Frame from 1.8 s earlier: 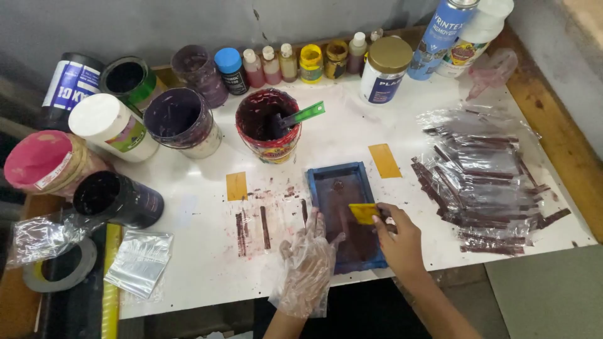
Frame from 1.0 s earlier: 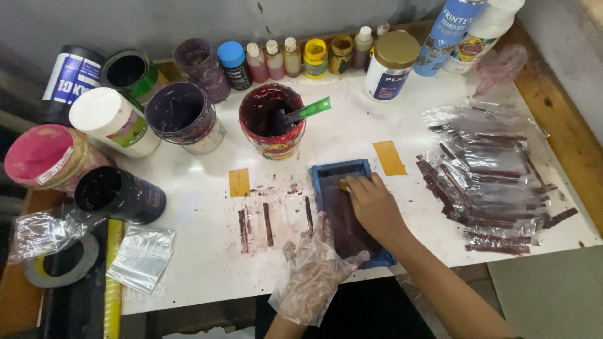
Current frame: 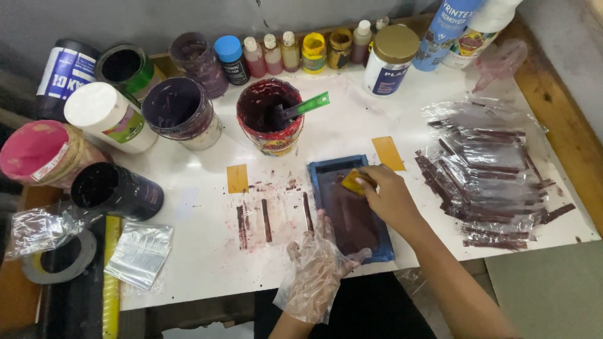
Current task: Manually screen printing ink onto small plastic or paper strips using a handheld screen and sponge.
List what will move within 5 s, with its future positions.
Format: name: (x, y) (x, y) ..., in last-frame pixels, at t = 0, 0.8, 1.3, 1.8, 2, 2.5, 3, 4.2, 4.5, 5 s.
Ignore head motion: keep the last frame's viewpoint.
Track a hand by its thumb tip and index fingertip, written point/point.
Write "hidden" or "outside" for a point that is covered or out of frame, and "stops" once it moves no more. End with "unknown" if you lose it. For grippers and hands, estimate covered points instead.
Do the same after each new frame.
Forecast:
yellow sponge squeegee: (355, 183) (348, 213) (346, 189) (353, 235) (345, 201) (351, 236) (344, 196) (351, 237) (348, 207) (353, 237)
left hand: (368, 252)/(324, 217) (368, 254)/(324, 214) (361, 275)/(331, 219) (366, 257)/(324, 216) (368, 254)/(323, 216) (364, 259)/(324, 216) (367, 256)/(324, 217) (359, 265)/(325, 218) (368, 258)/(324, 219) (358, 266)/(325, 219)
right hand: (359, 181)/(357, 170) (360, 220)/(348, 216) (350, 193)/(347, 188) (375, 240)/(353, 234) (358, 205)/(351, 198) (365, 244)/(348, 236) (357, 201)/(346, 196) (368, 240)/(351, 232) (358, 210)/(352, 201) (368, 239)/(357, 235)

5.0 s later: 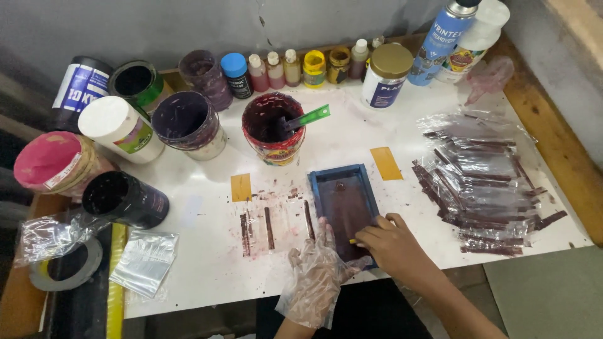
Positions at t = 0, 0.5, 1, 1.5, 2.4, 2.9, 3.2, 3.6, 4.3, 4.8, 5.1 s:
yellow sponge squeegee: (354, 241) (347, 213) (350, 208) (357, 239) (356, 249) (355, 234) (361, 238) (349, 249) (365, 255) (368, 259) (373, 260)
left hand: (359, 270)/(326, 224) (365, 262)/(326, 222) (362, 267)/(326, 225) (360, 269)/(326, 224) (357, 271)/(325, 225) (358, 270)/(327, 225) (368, 262)/(325, 225) (349, 264)/(337, 241) (313, 263)/(309, 251) (309, 266)/(305, 238) (309, 258)/(299, 239)
right hand: (369, 243)/(358, 239) (356, 219)/(347, 218) (359, 213)/(355, 203) (376, 248)/(359, 243) (372, 250)/(361, 246) (362, 240)/(357, 232) (371, 248)/(368, 235) (362, 260)/(358, 251) (376, 275)/(371, 259) (380, 240)/(389, 219) (385, 239)/(389, 221)

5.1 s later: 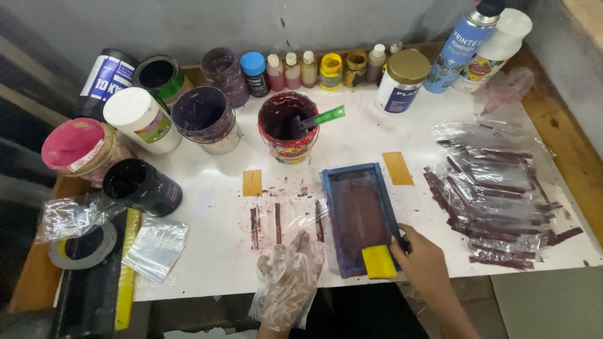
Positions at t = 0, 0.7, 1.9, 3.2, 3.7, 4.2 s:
blue screen printing frame: (362, 219) (424, 205) (408, 210) (414, 208) (410, 209) (378, 215)
yellow sponge squeegee: (379, 262) (435, 256) (421, 257) (425, 256) (421, 257) (393, 260)
left hand: (315, 255)/(306, 235) (317, 251)/(303, 231) (257, 255)/(268, 247) (272, 250)/(259, 252) (252, 250)/(251, 253) (278, 265)/(264, 243)
right hand: (392, 241)/(397, 224) (457, 236)/(476, 226) (441, 237)/(453, 225) (447, 239)/(458, 225) (440, 238)/(450, 224) (408, 239)/(413, 226)

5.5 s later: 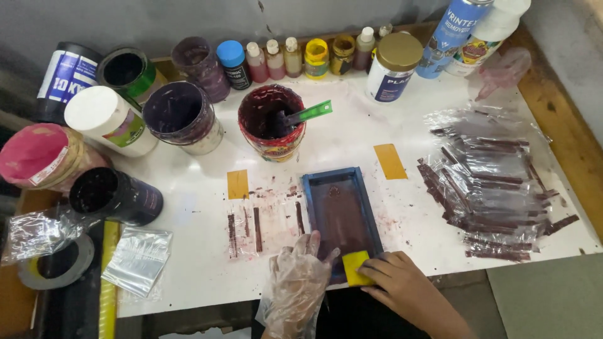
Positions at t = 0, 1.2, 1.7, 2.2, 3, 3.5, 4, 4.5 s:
yellow sponge squeegee: (358, 268) (346, 240) (340, 208) (350, 254) (337, 202) (344, 204) (348, 246) (345, 240)
right hand: (363, 293)/(357, 270) (364, 247)/(348, 237) (354, 218)/(346, 210) (371, 256)/(351, 249) (347, 206)/(341, 197) (352, 208)/(347, 200) (363, 249)/(350, 240) (369, 244)/(349, 234)

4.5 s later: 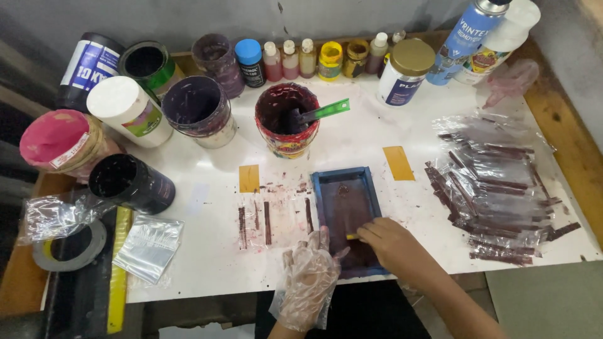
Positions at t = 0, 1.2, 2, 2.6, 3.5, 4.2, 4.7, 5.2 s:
blue screen printing frame: (351, 222) (353, 223) (354, 225) (353, 225) (403, 212) (225, 247) (195, 247) (203, 248)
yellow sponge squeegee: (353, 236) (351, 213) (368, 263) (370, 268) (421, 264) (245, 288) (206, 290) (208, 290)
left hand: (342, 257)/(322, 228) (341, 261)/(325, 230) (318, 264)/(293, 242) (315, 266)/(292, 241) (318, 264)/(295, 244) (219, 307)/(204, 274) unknown
right hand: (377, 242)/(357, 231) (368, 220)/(358, 211) (378, 278)/(377, 260) (381, 252)/(391, 238) (435, 249)/(442, 237) (248, 272)/(256, 251) (219, 274)/(230, 255) (373, 230)/(383, 206)

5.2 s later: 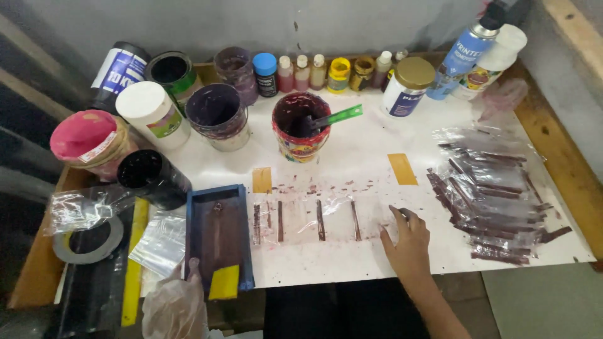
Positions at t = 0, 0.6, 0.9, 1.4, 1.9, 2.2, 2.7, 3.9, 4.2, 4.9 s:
clear plastic strip with printed brown lines: (318, 220) (328, 221) (336, 220) (339, 228) (389, 246) (450, 256) (524, 212) hidden hidden hidden
left hand: (188, 299)/(166, 304) (279, 267)/(273, 239) (318, 245)/(301, 219) (353, 184)/(370, 166) (402, 174)/(403, 225) (452, 234)/(446, 250) (485, 261)/(496, 239) (145, 336)/(191, 288) outside/(127, 294) (112, 318)/(107, 291)
right hand: (382, 230)/(391, 207) (384, 221)/(383, 218) (389, 215)/(404, 194) (384, 219)/(384, 215) (446, 207)/(450, 199) (507, 212)/(511, 207) (543, 139)/(542, 139) (302, 228)/(307, 200) (208, 247)/(210, 225) (175, 252)/(183, 237)

